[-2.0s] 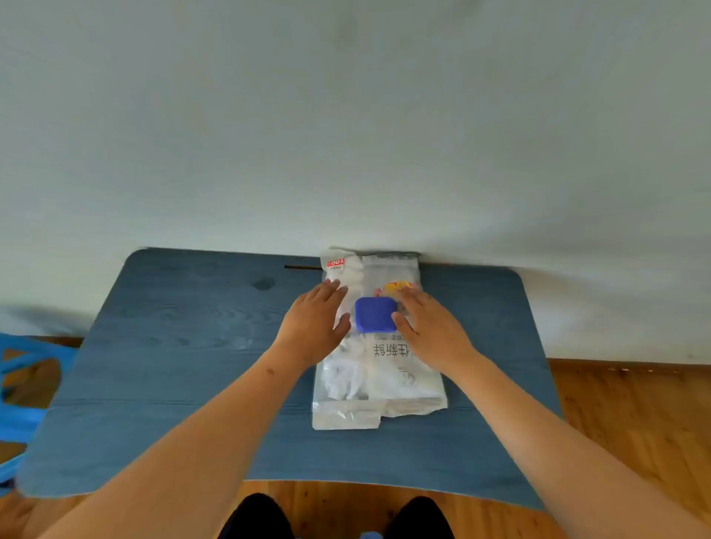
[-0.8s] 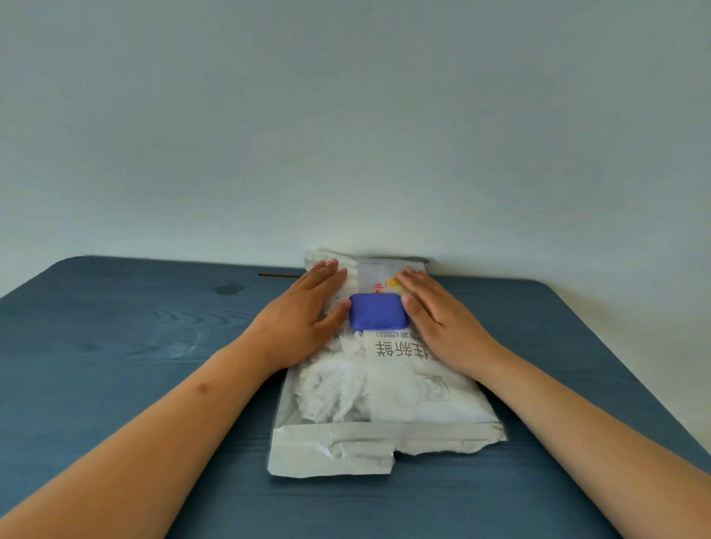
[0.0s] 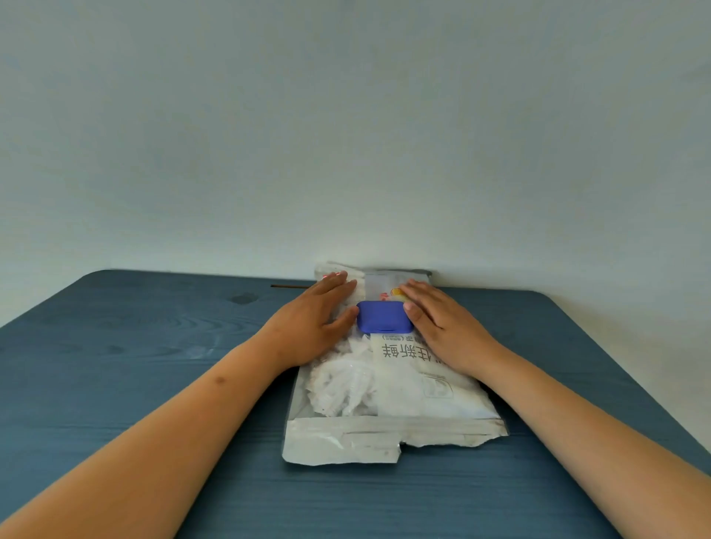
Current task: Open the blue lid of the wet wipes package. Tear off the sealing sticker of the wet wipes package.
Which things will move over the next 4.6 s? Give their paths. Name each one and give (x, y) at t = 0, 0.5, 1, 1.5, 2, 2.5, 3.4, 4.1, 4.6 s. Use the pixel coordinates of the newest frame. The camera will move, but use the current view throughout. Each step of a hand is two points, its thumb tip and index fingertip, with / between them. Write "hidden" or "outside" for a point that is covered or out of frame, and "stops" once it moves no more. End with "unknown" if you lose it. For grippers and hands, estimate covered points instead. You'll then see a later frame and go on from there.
blue flip lid of the wipes package: (384, 317) (383, 316) (381, 320) (376, 309) (385, 286) (377, 277) stops
translucent sealing sticker: hidden hidden hidden (381, 315) (381, 315) (381, 315) (381, 315) (375, 313) (387, 301)
left hand: (356, 307)/(354, 277) (378, 326)/(376, 295) (376, 330)/(378, 302) (375, 330)/(381, 298) (354, 278)/(361, 275) (356, 278)/(367, 260) (385, 318)/(383, 284) (389, 313)/(385, 292) (380, 298)/(373, 307)
right hand: (406, 305)/(400, 286) (388, 330)/(383, 299) (386, 332)/(383, 308) (392, 309)/(383, 304) (419, 273)/(423, 293) (404, 293)/(391, 282) (420, 285)/(402, 319) (409, 293)/(383, 305) (422, 278)/(392, 294)

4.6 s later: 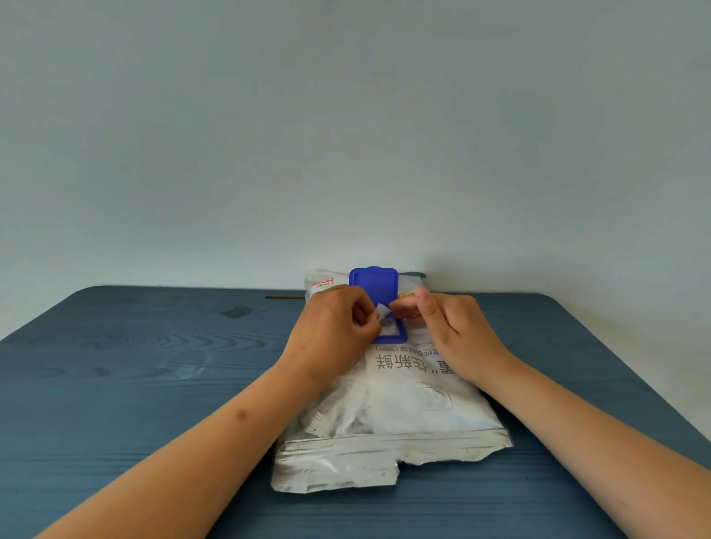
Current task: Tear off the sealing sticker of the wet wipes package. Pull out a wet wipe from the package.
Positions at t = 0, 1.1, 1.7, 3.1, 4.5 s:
translucent sealing sticker: (383, 313) (348, 323) (348, 327) (346, 320) (352, 324)
crumpled white wet wipe: hidden hidden hidden (342, 319) (498, 350)
left hand: (377, 309)/(370, 319) (349, 316)/(327, 344) (349, 311)/(308, 347) (346, 306)/(325, 335) (351, 309)/(346, 326)
right hand: (419, 288)/(390, 305) (365, 343)/(341, 329) (374, 332)/(359, 327) (388, 294)/(383, 302) (531, 297)/(516, 299)

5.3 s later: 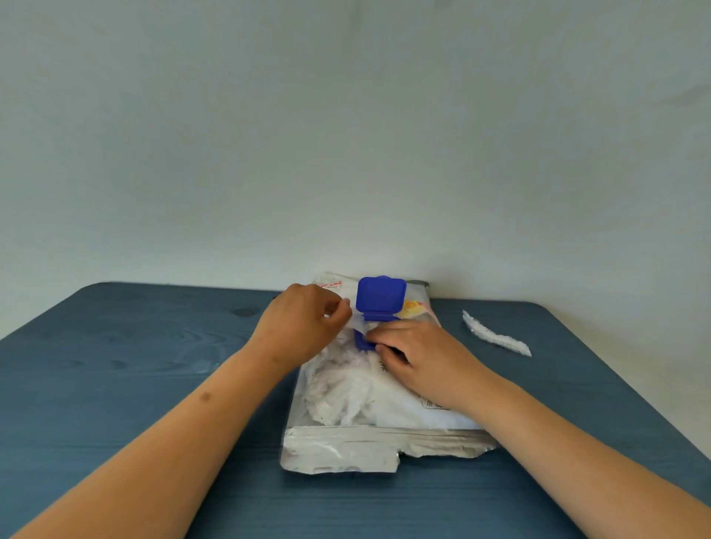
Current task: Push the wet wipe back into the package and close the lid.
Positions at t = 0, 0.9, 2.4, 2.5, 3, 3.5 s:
blue flip lid of the wipes package: (380, 296) (380, 296) (400, 315) (399, 322) (395, 336) (394, 338)
translucent sealing sticker: (355, 320) (405, 329) (398, 330) hidden hidden hidden
left hand: (342, 301)/(317, 327) (386, 343)/(407, 331) (377, 305)/(390, 301) (382, 313)/(392, 309) (384, 341)/(382, 318) (385, 344)/(384, 323)
right hand: (378, 345)/(367, 347) (446, 295)/(423, 280) (415, 310)/(406, 307) (412, 324)/(405, 314) (410, 346)/(400, 315) (405, 348)/(397, 316)

